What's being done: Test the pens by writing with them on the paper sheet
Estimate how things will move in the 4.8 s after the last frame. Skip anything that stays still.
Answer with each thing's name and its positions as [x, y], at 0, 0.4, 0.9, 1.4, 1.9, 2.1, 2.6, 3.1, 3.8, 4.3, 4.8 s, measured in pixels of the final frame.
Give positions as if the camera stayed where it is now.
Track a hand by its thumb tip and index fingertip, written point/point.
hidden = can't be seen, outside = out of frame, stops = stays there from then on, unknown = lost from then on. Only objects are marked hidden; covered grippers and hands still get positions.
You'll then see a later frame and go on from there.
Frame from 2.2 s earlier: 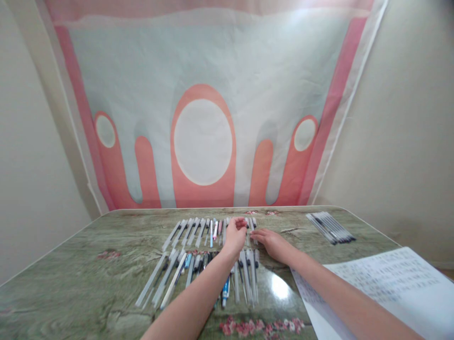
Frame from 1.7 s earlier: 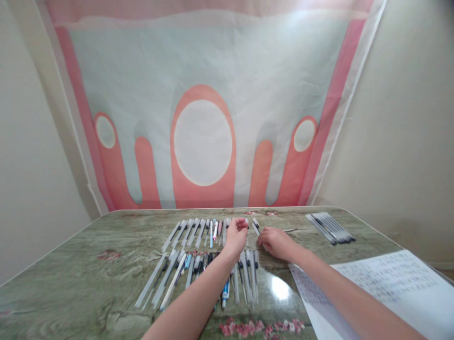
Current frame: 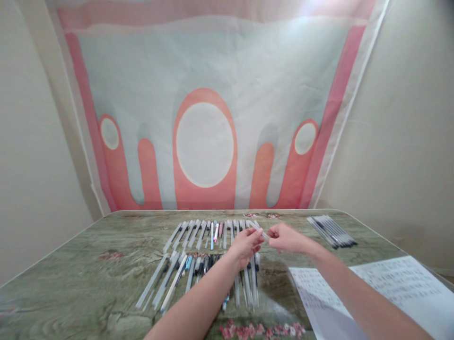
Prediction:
translucent pen barrel: [257, 230] [240, 216] [231, 217] [234, 219] [243, 222] [242, 223] [243, 223] [244, 226] [247, 229] stops
thin ink refill: [271, 238] [267, 238] [268, 232] [268, 230] [259, 220] hidden hidden hidden hidden hidden hidden
left hand: [262, 230]/[260, 231] [236, 213]/[238, 217] [227, 213]/[228, 218] [232, 213]/[234, 219] [238, 221]/[242, 223] [239, 221]/[241, 222] [239, 221]/[241, 223] [238, 224]/[239, 225] stops
right hand: [271, 244]/[272, 245] [283, 249]/[280, 250] [285, 244]/[282, 242] [282, 236]/[281, 236] [266, 227]/[261, 223] [263, 235]/[256, 226] [263, 236]/[257, 230] [265, 236]/[261, 234] [264, 231]/[261, 228] stops

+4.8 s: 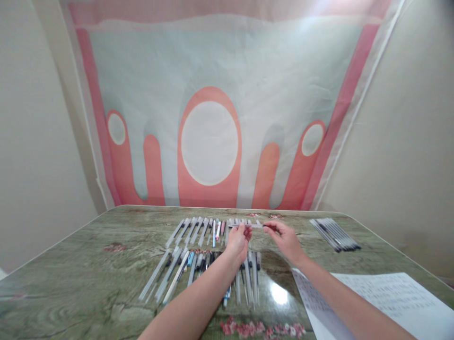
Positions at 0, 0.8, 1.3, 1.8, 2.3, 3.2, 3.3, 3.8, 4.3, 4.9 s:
right hand: [267, 229]/[264, 226] [268, 231]/[265, 230] [269, 228]/[270, 239] [268, 228]/[266, 236] [267, 233]/[266, 233] [266, 236]/[265, 238] [267, 234]/[266, 242] [267, 230]/[265, 238] [267, 235]/[263, 232] [267, 237]/[263, 233]

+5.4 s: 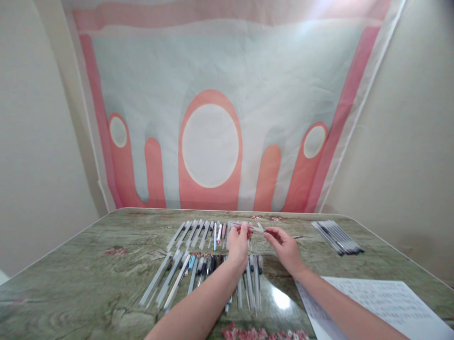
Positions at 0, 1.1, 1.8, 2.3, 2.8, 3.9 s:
translucent pen barrel: [251, 229] [252, 230] [253, 231] [255, 232] [254, 231] [261, 233]
right hand: [268, 235]/[266, 231] [270, 240]/[266, 236] [270, 235]/[268, 240] [272, 233]/[269, 247] [272, 234]/[268, 239] [273, 235]/[266, 235]

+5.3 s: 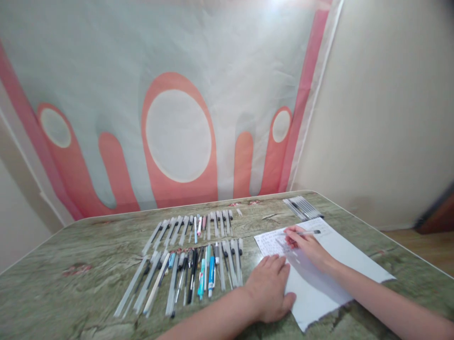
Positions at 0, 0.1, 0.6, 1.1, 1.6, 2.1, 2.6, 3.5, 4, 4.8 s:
translucent pen barrel: [302, 233] [304, 237] [309, 241] [308, 243] [307, 243] [308, 241] [290, 228] [241, 217] [255, 209] [251, 218]
small black pen end plug: [317, 231] [322, 236] [322, 233] [321, 235] [320, 235] [319, 233] [303, 229] [247, 227] [263, 217] [257, 238]
left hand: [299, 298]/[293, 268] [301, 298]/[292, 267] [303, 296]/[293, 267] [305, 300]/[293, 267] [305, 300]/[294, 268] [306, 300]/[294, 268] [306, 304]/[291, 271] [308, 317]/[294, 291] [271, 242]/[272, 241] [235, 210]/[236, 214]
right hand: [289, 233]/[286, 236] [291, 238]/[289, 239] [294, 245]/[297, 251] [294, 246]/[297, 251] [294, 245]/[296, 251] [295, 245]/[298, 250] [281, 226]/[276, 229] [239, 215]/[235, 213] [244, 206]/[245, 202] [239, 210]/[240, 207]

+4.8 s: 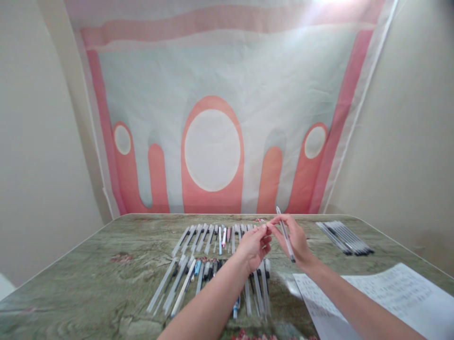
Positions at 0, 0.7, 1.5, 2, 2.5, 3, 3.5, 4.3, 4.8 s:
translucent pen barrel: [286, 236] [299, 215] [303, 218] [301, 218] [301, 221] [301, 215] [274, 229] [284, 227] [291, 227]
small black pen end plug: [293, 260] [324, 212] [328, 213] [325, 214] [326, 218] [326, 218] [280, 238] [297, 246] [312, 235]
translucent pen cap: hidden hidden hidden hidden hidden hidden [265, 227] [265, 222] [253, 221]
small clear pen tip cone: [268, 224] [265, 222] [272, 223] [272, 224] [272, 224] [274, 213] [273, 211] [270, 207] [265, 219]
left hand: [268, 225]/[268, 229] [267, 221]/[269, 228] [269, 222]/[271, 229] [268, 222]/[270, 229] [268, 222]/[270, 229] [266, 222]/[273, 228] outside/[335, 333] [264, 221]/[266, 223] [254, 218]/[251, 217]
right hand: [272, 226]/[274, 223] [283, 217]/[275, 213] [283, 219]/[280, 223] [281, 220]/[277, 223] [280, 221]/[276, 224] [284, 214]/[278, 213] [270, 230]/[267, 221] [272, 229]/[270, 214] [275, 221]/[264, 221]

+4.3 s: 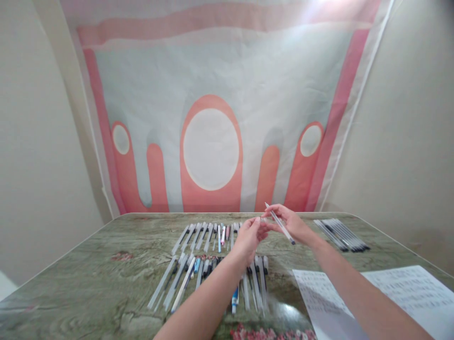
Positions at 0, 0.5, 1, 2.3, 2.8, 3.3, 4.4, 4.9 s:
translucent pen barrel: [281, 225] [287, 225] [281, 230] [264, 233] [264, 232] [260, 230] [341, 234] hidden
small black pen end plug: [293, 243] [307, 232] [299, 237] [279, 252] [279, 252] [274, 248] hidden hidden
translucent pen cap: [262, 220] [251, 219] [255, 220] [249, 216] [249, 214] [247, 212] hidden hidden
small clear pen tip cone: [267, 205] [262, 217] hidden hidden hidden hidden hidden hidden
left hand: [261, 218]/[264, 221] [251, 216]/[249, 215] [252, 217]/[250, 217] [259, 220]/[247, 210] [259, 219]/[248, 209] [258, 219]/[243, 206] [324, 337]/[321, 326] [258, 263]/[256, 262]
right hand: [269, 226]/[267, 212] [271, 219]/[261, 219] [266, 225]/[264, 226] [267, 240]/[259, 237] [267, 241]/[259, 238] [262, 234]/[260, 229] [327, 234]/[330, 228] [283, 246]/[285, 244]

